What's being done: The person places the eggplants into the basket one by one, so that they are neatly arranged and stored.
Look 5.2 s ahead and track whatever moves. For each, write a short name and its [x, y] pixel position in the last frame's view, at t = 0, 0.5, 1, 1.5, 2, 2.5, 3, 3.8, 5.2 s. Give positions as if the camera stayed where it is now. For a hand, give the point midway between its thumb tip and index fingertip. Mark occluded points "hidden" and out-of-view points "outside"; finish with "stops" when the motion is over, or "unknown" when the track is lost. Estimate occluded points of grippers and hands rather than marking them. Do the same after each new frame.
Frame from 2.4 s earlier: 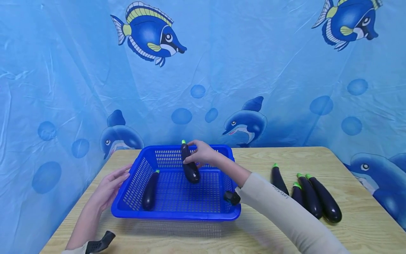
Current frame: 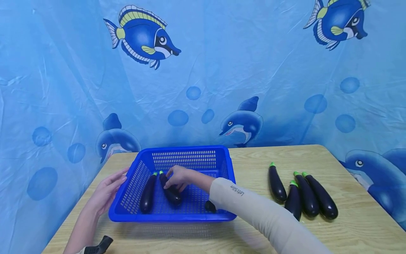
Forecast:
dark purple eggplant: [169, 189] [162, 194] stops
right hand: [168, 184] [162, 187] [162, 186] [164, 184] [163, 185] [163, 182] [164, 179] [165, 174] [185, 163]

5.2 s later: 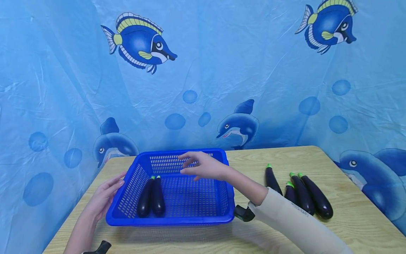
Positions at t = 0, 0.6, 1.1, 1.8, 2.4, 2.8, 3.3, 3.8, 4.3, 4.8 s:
dark purple eggplant: [272, 181] [272, 181] [272, 181] [272, 181] [272, 181] [272, 181] [272, 181] [272, 181] [272, 181] [264, 183]
right hand: [182, 166] [193, 164] [205, 164] [228, 163] [244, 159] [252, 157] [266, 155] [273, 160] [273, 167] [270, 174]

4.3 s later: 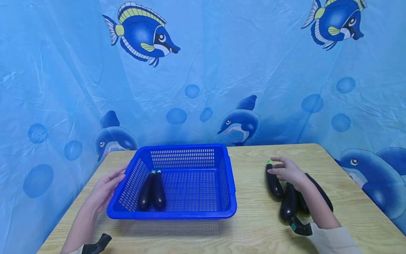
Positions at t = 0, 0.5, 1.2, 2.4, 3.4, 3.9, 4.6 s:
dark purple eggplant: [273, 181] [271, 180] [268, 179] [264, 170] [257, 166] [248, 162] [238, 154]
right hand: [274, 164] [271, 171] [269, 171] [266, 162] [260, 160] [251, 156] [238, 148]

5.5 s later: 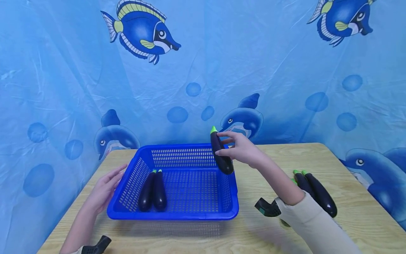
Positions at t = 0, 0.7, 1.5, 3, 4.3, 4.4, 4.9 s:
dark purple eggplant: [221, 152] [205, 153] [190, 158] [174, 183] [171, 190] stops
right hand: [220, 143] [203, 144] [187, 150] [172, 178] [169, 183] [169, 181] [173, 179]

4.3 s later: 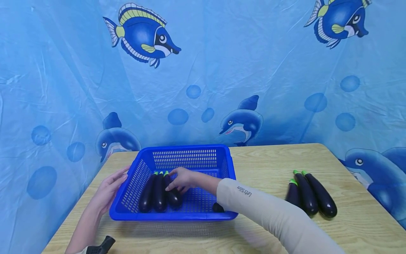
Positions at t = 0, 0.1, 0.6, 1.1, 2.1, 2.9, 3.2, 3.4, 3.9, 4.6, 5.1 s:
right hand: [170, 184] [171, 183] [174, 180] [173, 173] [175, 167] [184, 162] [191, 162] [195, 163] [209, 165] [237, 166] [263, 169]

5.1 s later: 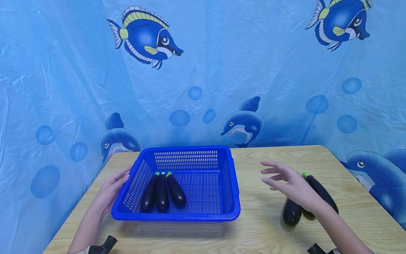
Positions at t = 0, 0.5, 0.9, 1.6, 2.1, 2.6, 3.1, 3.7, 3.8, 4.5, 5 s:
dark purple eggplant: [292, 207] [292, 207] [292, 207] [287, 201] [282, 200] [279, 199] [276, 199] [275, 198] [275, 198] [274, 194] [271, 188]
right hand: [264, 170] [286, 177] [294, 178] [288, 185] [283, 186] [285, 186] [281, 187] [280, 188] [280, 188] [280, 184] [276, 179]

